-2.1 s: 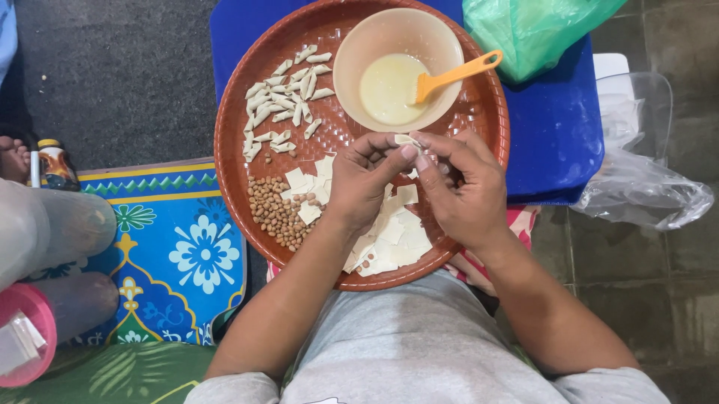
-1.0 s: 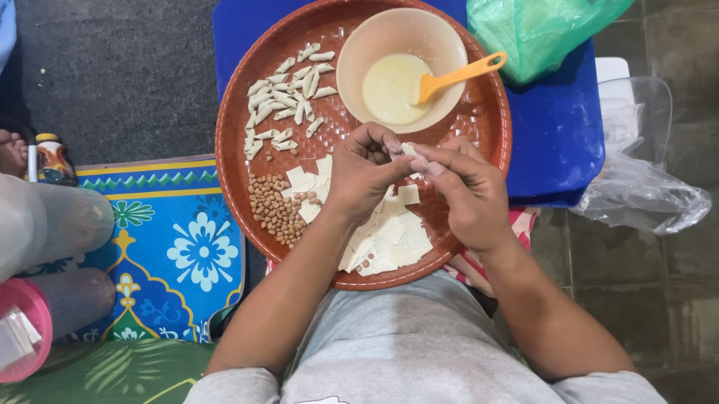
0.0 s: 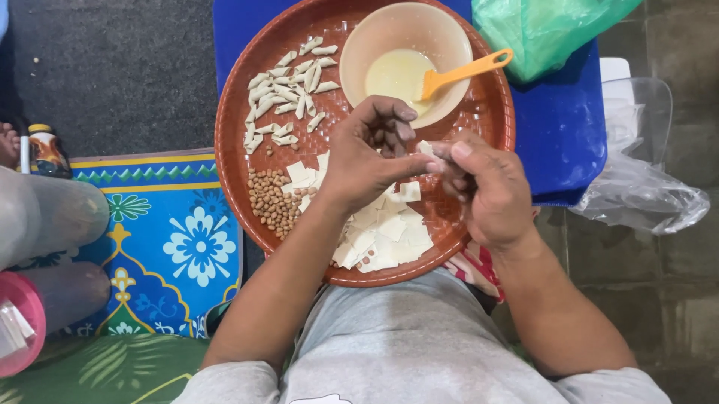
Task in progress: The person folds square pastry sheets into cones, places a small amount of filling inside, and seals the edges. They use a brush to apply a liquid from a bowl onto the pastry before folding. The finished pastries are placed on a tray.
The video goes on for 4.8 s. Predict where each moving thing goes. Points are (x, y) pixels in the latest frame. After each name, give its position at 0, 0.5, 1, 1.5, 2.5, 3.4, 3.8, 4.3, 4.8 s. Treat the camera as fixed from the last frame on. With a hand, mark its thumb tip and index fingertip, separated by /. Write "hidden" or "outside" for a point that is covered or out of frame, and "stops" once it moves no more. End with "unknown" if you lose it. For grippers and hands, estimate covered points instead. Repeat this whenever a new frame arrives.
square pastry sheet: (425, 148) (424, 153) (418, 141) (417, 140) (438, 168) (440, 169) (431, 164) stops
left hand: (438, 168)/(409, 120) (433, 167)/(405, 122) (426, 158)/(412, 139) (419, 150)/(413, 141) (437, 177)/(429, 168) (440, 178)/(435, 170) (431, 174)/(423, 164) (424, 177)/(418, 169) (428, 181)/(420, 172)
right hand: (457, 148)/(432, 159) (457, 148)/(442, 170) (464, 144)/(452, 172) (457, 141)/(456, 174) (455, 164)/(441, 154) (449, 165)/(438, 158) (445, 168)/(435, 159) (441, 171)/(436, 165) (440, 173)/(440, 161)

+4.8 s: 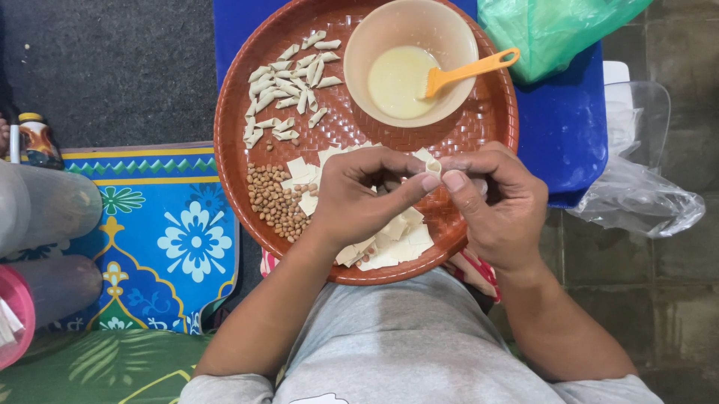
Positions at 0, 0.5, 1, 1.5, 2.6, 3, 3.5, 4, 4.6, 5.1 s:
square pastry sheet: (434, 167) (444, 189) (444, 191) (436, 180) (429, 173) (430, 168) (446, 166) (448, 171) (449, 175) (450, 183)
left hand: (433, 180)/(425, 170) (440, 198)/(434, 189) (439, 200)/(436, 193) (428, 184)/(428, 177) (420, 171)/(427, 174) (427, 171)/(432, 165) (436, 173)/(440, 164) (447, 176)/(451, 167) (447, 185)/(447, 175) (445, 193)/(449, 182)
right hand: (445, 171)/(446, 159) (448, 182)/(461, 168) (453, 185)/(456, 178) (448, 184)/(451, 170) (442, 167)/(440, 156) (442, 168)/(439, 159) (455, 167)/(459, 156) (461, 167)/(460, 166) (459, 172)/(461, 173) (459, 176)/(460, 180)

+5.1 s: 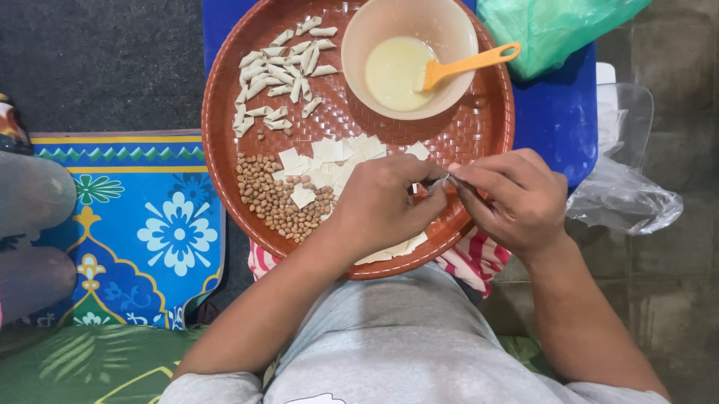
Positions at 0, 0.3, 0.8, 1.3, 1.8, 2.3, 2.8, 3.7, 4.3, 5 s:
square pastry sheet: (447, 178) (449, 183) (448, 195) (453, 180) (452, 158) (448, 167) (450, 162) (447, 162) (453, 133) (453, 133)
left hand: (442, 188)/(446, 177) (436, 185)/(445, 181) (438, 180)/(443, 187) (434, 171)/(439, 176) (447, 170)/(448, 166) (434, 160)/(440, 163) (447, 174)/(448, 170) (436, 161)/(438, 158) (351, 159)/(349, 158) (297, 202)/(272, 243)
right hand: (457, 171)/(457, 175) (459, 174)/(461, 180) (454, 184)/(458, 190) (458, 190)/(466, 182) (457, 174)/(459, 172) (466, 169)/(465, 171) (459, 172)/(463, 165) (453, 167)/(455, 157) (507, 128)/(512, 135) (416, 172)/(410, 147)

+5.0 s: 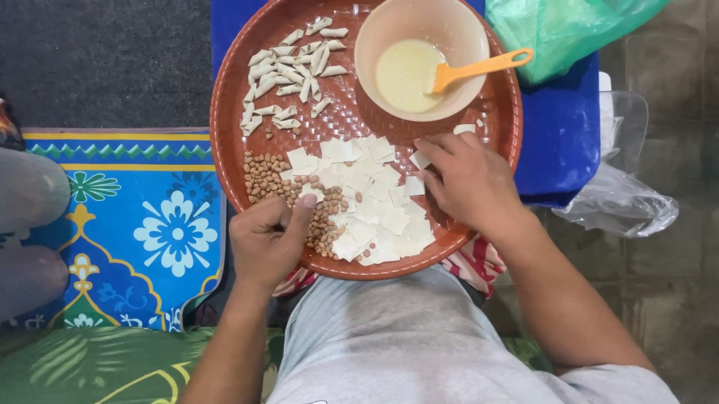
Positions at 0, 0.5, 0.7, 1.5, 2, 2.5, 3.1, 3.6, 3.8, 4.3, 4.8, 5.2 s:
square pastry sheet: hidden hidden hidden hidden hidden hidden (368, 211) (426, 211) (424, 200) (365, 134) (357, 104) (375, 85)
left hand: (311, 201)/(285, 242) (399, 237)/(382, 165) (417, 249)/(409, 190) (305, 222)/(291, 223) (302, 222)/(293, 215) (321, 183)/(321, 170) (366, 205)/(353, 191) (411, 219)/(413, 213) (423, 205)/(423, 196) (359, 137)/(365, 142) (356, 112)/(344, 97) (368, 89)/(364, 77)
right hand: (426, 172)/(420, 148) (383, 194)/(339, 186) (444, 148)/(373, 140) (547, 199)/(553, 192) (551, 210)/(559, 202) (547, 211)/(553, 203) (461, 221)/(485, 196) (433, 212)/(452, 186) (428, 213)/(450, 183) (512, 87)/(529, 77) (488, 55)/(491, 32) (506, 48)/(491, 43)

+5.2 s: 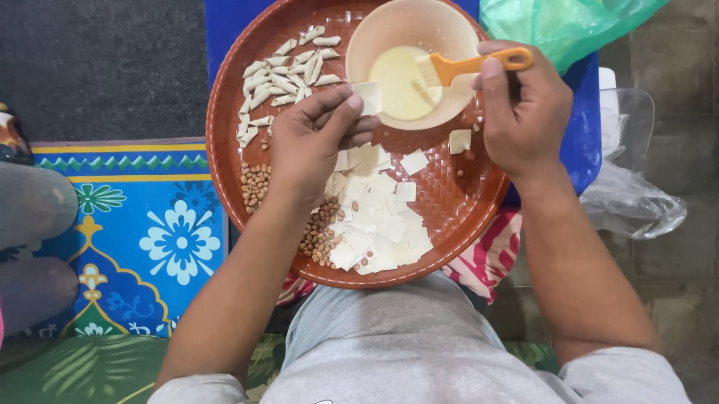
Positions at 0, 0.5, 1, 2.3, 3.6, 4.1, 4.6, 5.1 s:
square pastry sheet: (366, 98) (364, 100) (374, 94) (403, 88) (409, 104) stops
orange pastry brush: (470, 66) (488, 77) (482, 75) (501, 69) (485, 88) (485, 90) stops
left hand: (358, 103)/(356, 89) (358, 108)/(352, 91) (362, 98)/(351, 90) (389, 85)/(382, 64) (396, 103)/(381, 77) stops
right hand: (496, 59)/(481, 53) (516, 78)/(504, 65) (513, 81)/(500, 71) (546, 82)/(535, 64) (524, 97)/(514, 83) (526, 105)/(524, 93) (521, 103)/(520, 95) (521, 108)/(520, 102)

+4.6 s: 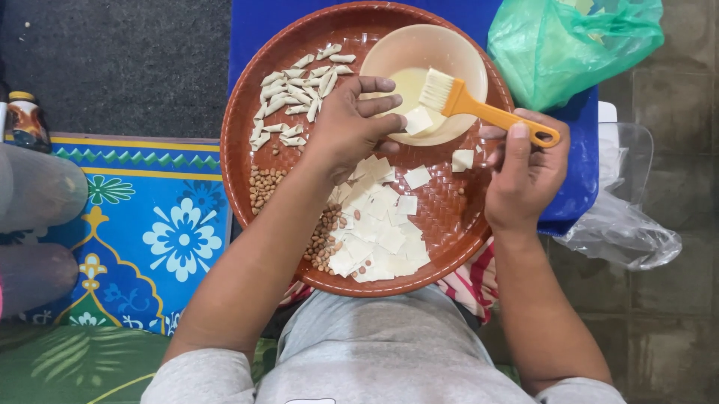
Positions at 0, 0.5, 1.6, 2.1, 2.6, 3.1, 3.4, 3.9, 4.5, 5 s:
square pastry sheet: (417, 120) (419, 122) (413, 111) (418, 117) (374, 153) (383, 196) (396, 195) (405, 200) (426, 209) (432, 215)
orange pastry brush: (486, 113) (486, 118) (487, 132) (473, 120) (475, 113) stops
left hand: (403, 123)/(389, 91) (404, 122)/(393, 92) (397, 120)/(382, 89) (406, 122)/(385, 91) (359, 159)/(340, 148) (369, 198)/(351, 188) (382, 199)/(365, 189) (392, 208)/(376, 196) (413, 216)/(393, 204) (425, 231)/(403, 207)
right hand: (521, 126)/(519, 119) (520, 132)/(520, 126) (521, 153)/(523, 140) (502, 132)/(499, 124) (495, 118)/(515, 101) (447, 181)/(450, 178) (469, 188)/(469, 185) (456, 189)/(464, 186) (436, 227)/(439, 220) (436, 221)/(441, 216)

